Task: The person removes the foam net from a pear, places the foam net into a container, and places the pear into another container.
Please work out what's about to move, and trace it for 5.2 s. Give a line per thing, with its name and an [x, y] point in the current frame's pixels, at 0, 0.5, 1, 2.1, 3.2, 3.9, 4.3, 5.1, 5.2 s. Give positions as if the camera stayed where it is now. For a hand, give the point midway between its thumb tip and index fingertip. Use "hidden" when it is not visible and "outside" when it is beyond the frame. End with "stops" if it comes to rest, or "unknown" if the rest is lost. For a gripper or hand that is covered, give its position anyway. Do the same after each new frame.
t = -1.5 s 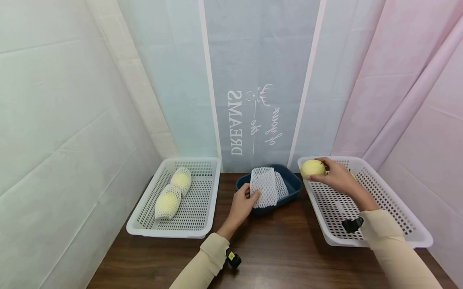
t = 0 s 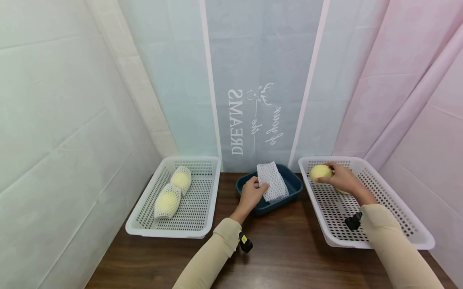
yellow pear: [320, 173] [320, 177] [320, 179] [320, 183] [321, 185] stops
left hand: [271, 184] [274, 187] [270, 184] [280, 196] [279, 193] [279, 192] [281, 188] [276, 182] [273, 181]
right hand: [326, 173] [326, 175] [325, 178] [326, 184] [327, 180] [324, 169] [319, 170] [301, 176] [298, 177]

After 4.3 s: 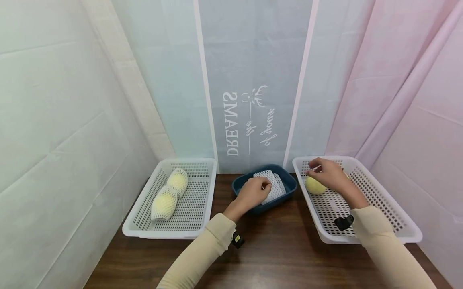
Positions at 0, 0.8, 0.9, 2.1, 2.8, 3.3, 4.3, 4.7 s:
left hand: [276, 187] [270, 182] [268, 181] [242, 172] [226, 167] [218, 167] [201, 169] [197, 171]
right hand: [312, 169] [295, 175] [291, 177] [252, 186] [232, 190] [224, 194] [218, 191] [216, 191]

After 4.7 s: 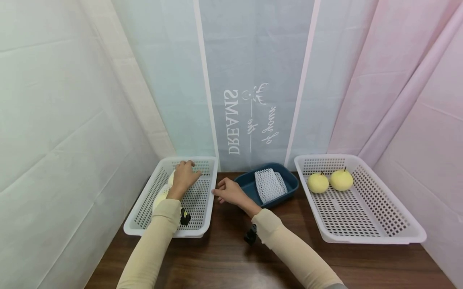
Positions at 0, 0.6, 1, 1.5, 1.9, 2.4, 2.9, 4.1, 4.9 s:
yellow pear: [172, 179] [178, 178] [182, 177] [183, 179] [184, 179] [185, 179] [186, 179] [191, 171] [194, 168]
white foam net: [171, 179] [179, 167] [183, 175] [184, 177] [186, 178] [186, 178] [188, 179] [192, 170] [194, 167]
left hand: [198, 169] [189, 170] [183, 174] [184, 177] [186, 180] [187, 181] [188, 182] [193, 172] [198, 169]

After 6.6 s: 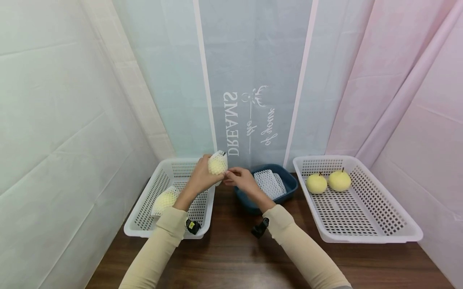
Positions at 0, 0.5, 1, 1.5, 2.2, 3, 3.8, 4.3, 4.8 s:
yellow pear: [217, 165] [221, 167] [227, 167] [232, 170] [240, 173] [247, 178] [251, 188] [252, 193] [253, 201]
white foam net: [218, 165] [222, 167] [227, 167] [232, 170] [241, 173] [247, 178] [251, 188] [252, 194] [252, 202]
left hand: [222, 165] [227, 166] [233, 168] [238, 169] [247, 172] [253, 177] [256, 188] [257, 194] [259, 200]
right hand: [228, 172] [233, 172] [239, 173] [245, 175] [254, 177] [262, 183] [271, 182] [269, 188] [267, 196]

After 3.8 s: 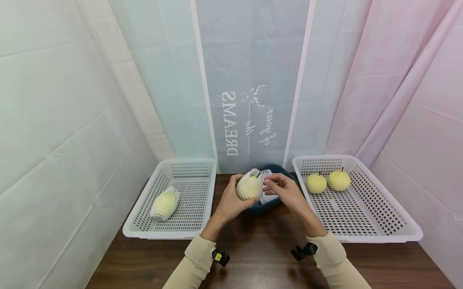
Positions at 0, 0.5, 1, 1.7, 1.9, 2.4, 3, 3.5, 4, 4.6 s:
yellow pear: [250, 188] [251, 194] [252, 201] [251, 210] [252, 215] [255, 223] [256, 228] stops
white foam net: [250, 188] [251, 194] [251, 202] [251, 211] [252, 216] [254, 225] [255, 229] stops
left hand: [255, 188] [256, 194] [258, 200] [259, 210] [259, 215] [262, 225] [264, 229] stops
right hand: [270, 182] [268, 188] [266, 196] [263, 207] [263, 210] [265, 220] [267, 226] [266, 217] [261, 223] [264, 229]

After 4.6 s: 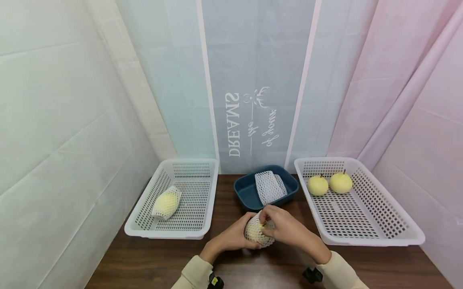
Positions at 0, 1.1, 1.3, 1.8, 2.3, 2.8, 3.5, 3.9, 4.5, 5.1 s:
yellow pear: [259, 230] [258, 233] [258, 233] [260, 230] [261, 227] [263, 222] [266, 215] [268, 211] [270, 207] [275, 197]
white foam net: [258, 230] [254, 233] [254, 233] [255, 231] [255, 228] [255, 225] [255, 220] [256, 220] [257, 219] [257, 216]
left hand: [266, 233] [260, 234] [260, 234] [261, 234] [261, 232] [259, 229] [256, 226] [257, 223] [256, 223] [255, 219]
right hand: [266, 230] [261, 234] [261, 234] [263, 233] [263, 230] [265, 225] [267, 217] [267, 214] [270, 209] [276, 198]

